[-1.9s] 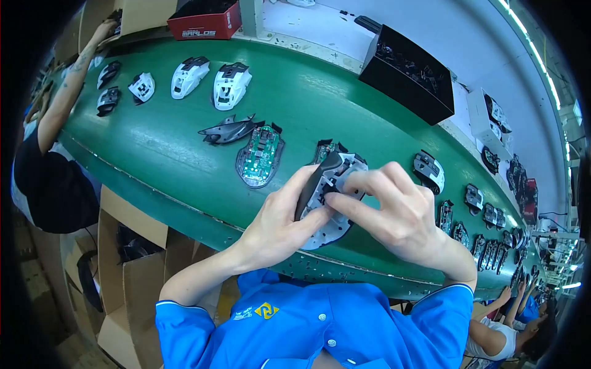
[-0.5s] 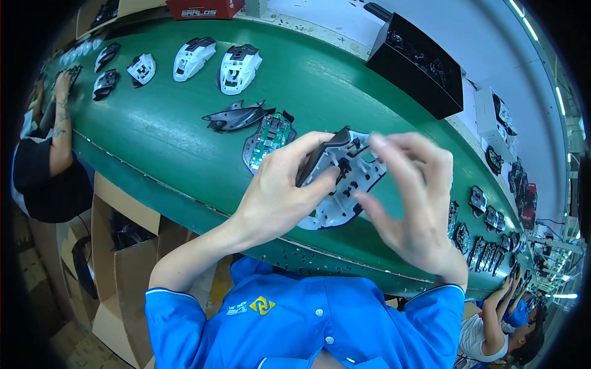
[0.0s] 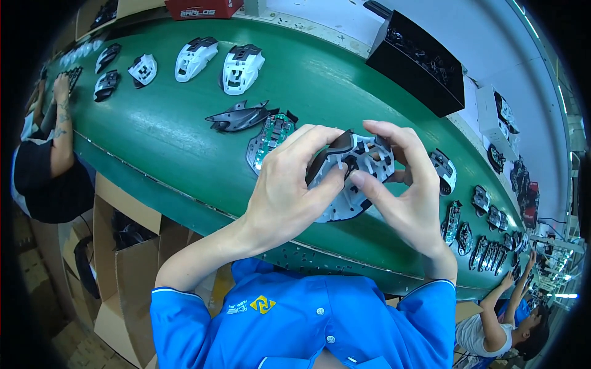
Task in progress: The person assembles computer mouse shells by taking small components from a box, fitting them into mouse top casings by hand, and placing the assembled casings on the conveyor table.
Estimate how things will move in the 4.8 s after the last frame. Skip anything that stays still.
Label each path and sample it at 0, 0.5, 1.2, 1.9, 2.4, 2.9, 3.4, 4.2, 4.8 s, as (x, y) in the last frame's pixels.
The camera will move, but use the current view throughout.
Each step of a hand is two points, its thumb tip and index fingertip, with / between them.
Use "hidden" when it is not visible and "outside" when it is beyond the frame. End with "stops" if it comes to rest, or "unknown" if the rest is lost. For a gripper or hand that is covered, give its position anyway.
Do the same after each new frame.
white and black mouse top casing: (351, 175) (351, 173) (360, 190) (396, 127) (419, 138) stops
white and black mouse top casing: (196, 59) (196, 59) (196, 59) (192, 60) (183, 41) (281, 130) (292, 163) (313, 193) (312, 186)
curved black side panel: (240, 121) (240, 121) (240, 121) (240, 121) (214, 115) (314, 167) (310, 216) (318, 232) (326, 224)
small black plastic component: (350, 164) (351, 161) (358, 178) hidden hidden hidden hidden hidden hidden
left hand: (338, 169)/(341, 144) (338, 163)/(340, 135) (332, 199)/(337, 151) (257, 85)/(221, 68) (170, 33)/(191, 39) (272, 200)/(281, 99) (299, 234)/(277, 113) (297, 250)/(290, 147) (300, 236)/(297, 150)
right hand: (355, 181)/(365, 126) (346, 187)/(387, 121) (351, 199)/(400, 143) (403, 155)/(390, 110) (232, 124)/(221, 115) (338, 168)/(330, 151) (322, 216)/(324, 191) (339, 233)/(316, 112) (348, 225)/(308, 128)

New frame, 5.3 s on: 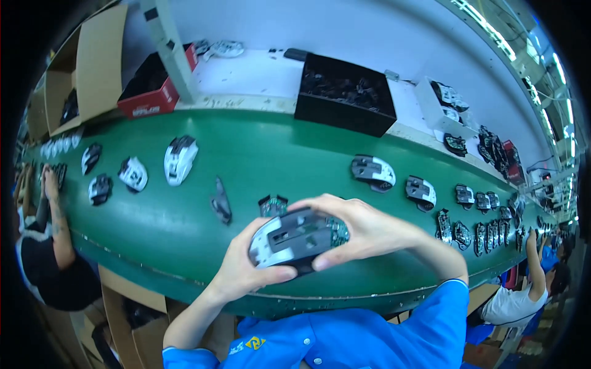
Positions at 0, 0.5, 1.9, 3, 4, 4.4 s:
white and black mouse top casing: (294, 240) (212, 208) (267, 254) (256, 232) (263, 235) (326, 153)
curved black side panel: (303, 265) (206, 228) hidden hidden hidden hidden
small black plastic component: hidden hidden (260, 256) (243, 226) (246, 231) hidden
left hand: (295, 273)/(284, 226) (186, 214)/(223, 210) (248, 254)/(267, 236) (235, 232)/(236, 213) (235, 254)/(221, 218) (139, 204)/(125, 174)
right hand: (318, 268)/(295, 210) (372, 92)/(371, 88) (303, 277)/(288, 264) (265, 257)/(250, 181) (251, 253)/(263, 190) (326, 158)/(320, 126)

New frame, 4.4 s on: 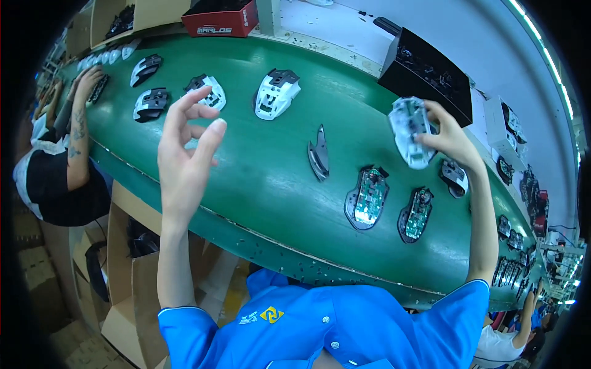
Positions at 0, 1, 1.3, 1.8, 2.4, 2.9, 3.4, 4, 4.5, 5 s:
white and black mouse top casing: (413, 132) (428, 157) stops
white and black mouse top casing: (276, 93) (310, 161) (322, 187) (323, 195) (326, 203) (342, 223) (334, 211) (336, 252) (336, 239) (343, 219)
curved black side panel: (319, 155) (349, 203) (336, 239) (341, 245) (341, 250) (352, 266) (341, 249) (343, 268) (345, 284) (352, 256)
left hand: (229, 128)/(211, 90) (298, 191)/(294, 132) (317, 257)/(305, 135) (313, 257)/(303, 141) (314, 255)/(310, 164) (327, 268)/(326, 184) (321, 260)/(321, 189) (316, 293)/(319, 226) (318, 281)/(322, 208) (321, 276)/(329, 189)
right hand: (420, 138)/(418, 107) (385, 195)/(379, 177) (367, 228)/(366, 209) (371, 232)/(372, 210) (364, 231)/(371, 201) (361, 268)/(356, 142) (352, 252)/(338, 152) (356, 305)/(341, 176) (353, 286)/(344, 178) (374, 250)/(354, 159)

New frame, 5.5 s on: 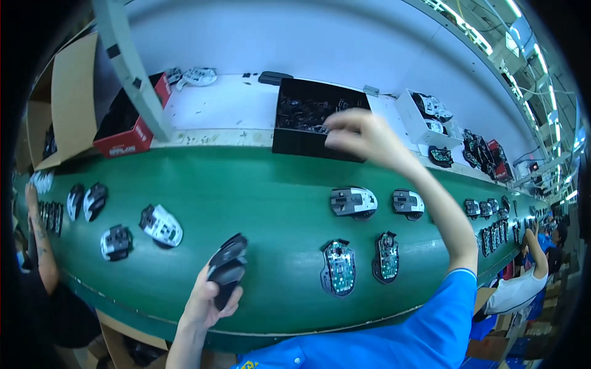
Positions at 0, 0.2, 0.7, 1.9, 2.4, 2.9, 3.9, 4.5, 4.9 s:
white and black mouse top casing: (226, 268) (224, 255) (226, 257) (280, 331) (264, 313) (253, 297) (241, 298) (300, 205) (321, 214)
white and black mouse top casing: (162, 226) (162, 226) (162, 226) (162, 226) (162, 226) (162, 226) (162, 226) (162, 226) (176, 234)
curved black side panel: (224, 281) (218, 271) (215, 266) hidden hidden hidden hidden hidden hidden
small black plastic component: hidden hidden hidden (277, 326) (262, 306) (247, 290) (233, 290) hidden hidden
left hand: (208, 282)/(236, 253) (197, 260)/(237, 249) (193, 245)/(240, 243) (277, 333)/(282, 297) (256, 308)/(254, 283) (242, 302)/(231, 273) (231, 306)/(197, 269) (165, 236)/(131, 210) (172, 240)/(179, 205)
right hand: (332, 142)/(329, 127) (352, 106)/(353, 103) (356, 106)/(359, 103) (311, 325)/(294, 322) (277, 314)/(246, 273) (264, 303)/(253, 253) (248, 305)/(244, 264) (322, 231)/(290, 202) outside

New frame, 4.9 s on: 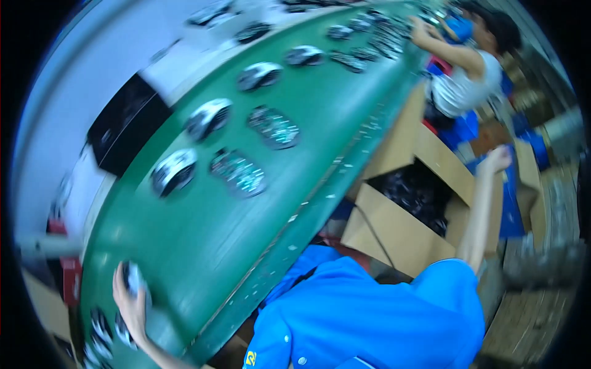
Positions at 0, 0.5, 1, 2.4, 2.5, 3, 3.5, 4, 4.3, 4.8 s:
white and black mouse top casing: (135, 281) (111, 276) (119, 282) (111, 306) (108, 307) outside (148, 368) outside outside (138, 325)
bunch of black side panels: hidden hidden hidden (433, 191) (447, 186) (175, 296) (130, 344) (126, 340) stops
curved black side panel: hidden hidden hidden hidden hidden hidden hidden (126, 333) (100, 335) (144, 332)
left hand: (139, 288)/(119, 263) (119, 273)/(95, 272) (136, 286)/(102, 282) (104, 300)/(90, 289) (104, 303)/(89, 291) outside/(129, 367) outside/(146, 361) outside/(141, 364) outside/(137, 364) (167, 356)/(120, 314)
right hand: (500, 144)/(497, 146) (409, 186)/(428, 178) (410, 195)/(416, 180) (430, 188)/(428, 175) (443, 181)/(443, 165) (180, 308)/(148, 288) (142, 351)/(119, 343) (124, 337)/(113, 332) (88, 334)/(94, 330) (140, 323)/(128, 321)

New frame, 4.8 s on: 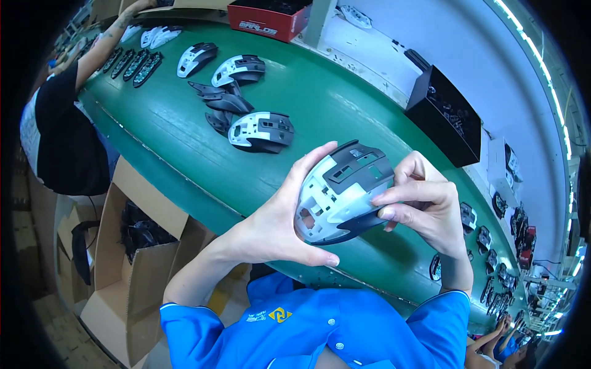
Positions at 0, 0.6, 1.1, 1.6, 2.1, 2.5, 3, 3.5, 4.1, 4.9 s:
white and black mouse top casing: (344, 192) (348, 211) (367, 238) (360, 224) (391, 224) (335, 169) (343, 164) (334, 161) (333, 155) (324, 155)
curved black side panel: (362, 221) (363, 245) (376, 268) (369, 248) (379, 247) (327, 182) (330, 165) (322, 162) (321, 155) (310, 151)
left hand: (339, 259)/(330, 145) (341, 262)/(329, 177) (349, 283)/(355, 200) (345, 270)/(348, 201) (380, 263)/(380, 203) (325, 170)/(331, 171) (323, 149)/(350, 163) (313, 146)/(340, 158) (312, 136)/(339, 152) (298, 131)/(334, 151)
right hand: (381, 221)/(375, 198) (379, 237)/(389, 191) (395, 283)/(366, 175) (395, 249)/(361, 175) (397, 259)/(402, 198) (458, 121)/(460, 122) (450, 117)/(451, 121) (445, 123)/(448, 120) (458, 100)/(453, 101) (454, 89)/(450, 92)

